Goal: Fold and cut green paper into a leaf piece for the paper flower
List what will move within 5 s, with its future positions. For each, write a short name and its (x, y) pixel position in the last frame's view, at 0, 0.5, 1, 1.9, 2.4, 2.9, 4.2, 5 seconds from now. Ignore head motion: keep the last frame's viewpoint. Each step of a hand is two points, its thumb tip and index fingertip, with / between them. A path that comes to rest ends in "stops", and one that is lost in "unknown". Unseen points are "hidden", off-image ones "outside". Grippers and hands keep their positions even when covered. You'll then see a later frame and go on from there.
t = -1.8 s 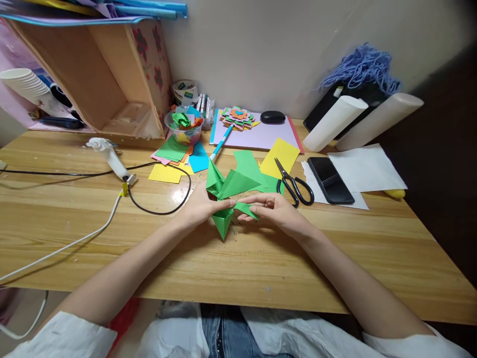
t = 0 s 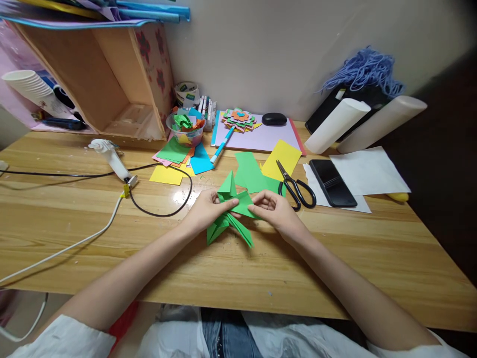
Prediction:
folded green paper leaf piece: (230, 210) (235, 212) (234, 213) (235, 215) (232, 217) (229, 218) (235, 218) (230, 222)
left hand: (272, 204)/(270, 201) (266, 208)/(272, 215) (263, 208)/(271, 214) (267, 210)/(267, 214) (264, 215)/(268, 217) (265, 209)/(266, 210) (275, 214)/(272, 213) (276, 219)/(274, 221)
right hand: (275, 208)/(282, 206) (276, 205)/(279, 204) (281, 214)/(270, 211) (271, 213)/(272, 210) (273, 210)/(269, 215) (277, 224)/(272, 211) (274, 205)/(282, 209) (272, 213)/(271, 212)

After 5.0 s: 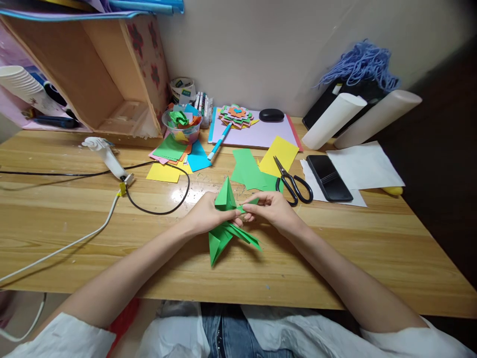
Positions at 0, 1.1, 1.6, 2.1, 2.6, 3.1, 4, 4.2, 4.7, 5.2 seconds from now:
folded green paper leaf piece: (227, 219) (269, 158) (224, 199) (221, 196) (230, 204) (223, 201) (213, 133) (231, 149) (237, 159) (236, 160)
black-handled scissors: (289, 182) (289, 182) (289, 182) (289, 182) (289, 182) (289, 182) (274, 191) (270, 196) stops
left hand: (274, 215)/(271, 217) (252, 178)/(254, 171) (265, 204)/(264, 204) (263, 203)/(259, 199) (256, 183)/(264, 183) (263, 198)/(259, 202) (256, 138)/(252, 146) (271, 153)/(264, 161) (275, 167)/(270, 169) (274, 167)/(270, 169)
right hand: (269, 209)/(269, 208) (318, 180)/(313, 169) (287, 211)/(270, 209) (272, 203)/(268, 194) (296, 201)/(289, 197) (292, 197)/(277, 189) (316, 196)/(284, 201) (309, 203)/(282, 206) (313, 204)/(282, 207) (312, 207)/(289, 211)

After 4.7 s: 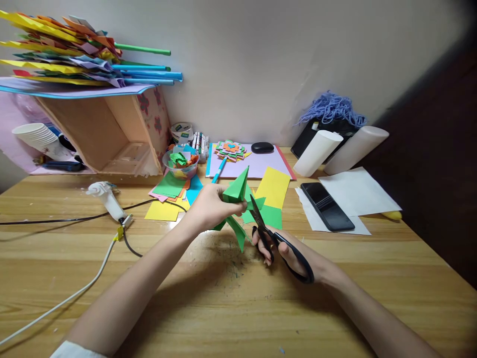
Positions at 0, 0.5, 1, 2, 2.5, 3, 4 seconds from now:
folded green paper leaf piece: (236, 202) (235, 203) (233, 204) (251, 204) (247, 204) (210, 173) (231, 191)
black-handled scissors: (271, 239) (270, 241) (268, 240) (295, 215) (288, 214) (274, 234) (271, 237)
left hand: (273, 208)/(268, 210) (272, 208)/(268, 210) (271, 207)/(268, 209) (272, 221)/(288, 215) (293, 215)/(276, 223) (256, 179)/(229, 191) (278, 202)/(272, 207)
right hand: (313, 251)/(284, 249) (313, 254)/(292, 253) (304, 260)/(293, 251) (303, 219)/(301, 220) (299, 215)/(298, 219) (306, 241)/(286, 245) (310, 242)/(286, 251)

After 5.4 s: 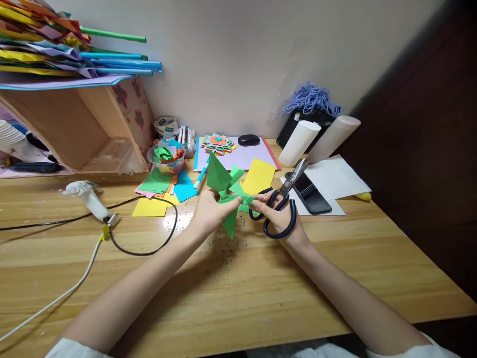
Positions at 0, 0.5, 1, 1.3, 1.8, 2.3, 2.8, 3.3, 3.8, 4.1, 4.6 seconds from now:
folded green paper leaf piece: (227, 195) (229, 199) (207, 183) (202, 183) (208, 194) (207, 195) (207, 195) (207, 194) (206, 195) (204, 192) (227, 208)
black-handled scissors: (280, 201) (277, 201) (282, 189) (270, 219) (264, 232) (265, 233) (266, 232) (266, 232) (265, 230) (265, 230) (276, 199)
left hand: (269, 199)/(265, 198) (278, 209)/(276, 207) (256, 188)/(253, 185) (248, 187)/(246, 189) (253, 202)/(251, 203) (252, 202)/(235, 201) (253, 203)/(234, 202) (252, 203)/(244, 202) (254, 202)/(238, 202) (253, 197)/(240, 201) (264, 226)/(257, 224)
right hand: (280, 203)/(290, 202) (278, 209)/(292, 208) (293, 192)/(300, 194) (306, 225)/(287, 232) (299, 241)/(289, 248) (289, 248)/(291, 246) (299, 244)/(295, 244) (296, 244)/(294, 242) (286, 249)/(296, 240) (289, 247)/(297, 240) (291, 195)/(289, 199)

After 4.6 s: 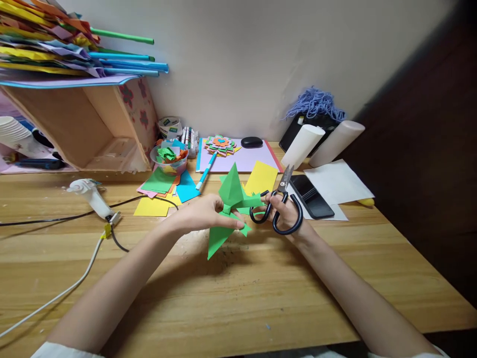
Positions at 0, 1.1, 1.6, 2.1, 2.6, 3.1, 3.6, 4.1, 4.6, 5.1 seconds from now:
folded green paper leaf piece: (230, 209) (245, 207) (236, 205) (237, 208) (247, 198) (228, 210) (183, 175) (205, 183) stops
black-handled scissors: (279, 202) (278, 215) (283, 209) (282, 204) (313, 223) (271, 258) (254, 229) stops
left hand: (267, 229)/(260, 226) (279, 225)/(280, 220) (275, 210)/(277, 215) (274, 214)/(274, 222) (252, 180)/(265, 206) (275, 217)/(274, 220) (245, 181)/(240, 182) (260, 195)/(252, 196) (261, 196)/(256, 198) (262, 191)/(258, 197)
right hand: (295, 198)/(292, 202) (289, 217)/(297, 218) (286, 212)/(298, 211) (280, 214)/(293, 209) (297, 210)/(316, 214) (288, 234)/(288, 240) (301, 234)/(267, 242) (297, 232)/(267, 238) (294, 239)/(275, 241) (298, 245)/(275, 241)

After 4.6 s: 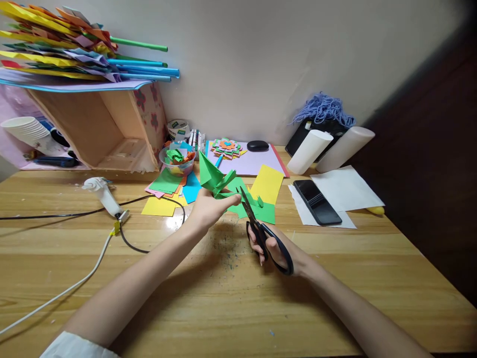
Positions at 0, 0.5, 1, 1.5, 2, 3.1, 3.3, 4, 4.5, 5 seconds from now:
folded green paper leaf piece: (215, 181) (215, 184) (237, 233) (244, 204) (225, 197) stops
black-handled scissors: (259, 230) (259, 228) (277, 213) (290, 204) (276, 209) (266, 230) (265, 230) (263, 229) (262, 230) (275, 209)
left hand: (267, 198)/(263, 200) (269, 194)/(264, 199) (271, 228)/(275, 220) (250, 176)/(262, 180) (269, 198)/(264, 201) (273, 204)/(267, 207) stops
right hand: (300, 242)/(280, 244) (304, 249)/(280, 244) (289, 216)/(290, 221) (298, 205)/(297, 207) (305, 205)/(283, 217) (307, 235)/(287, 247) (306, 237)/(287, 248) (297, 239)/(284, 242) (290, 243)/(285, 242) (292, 209)/(287, 216)

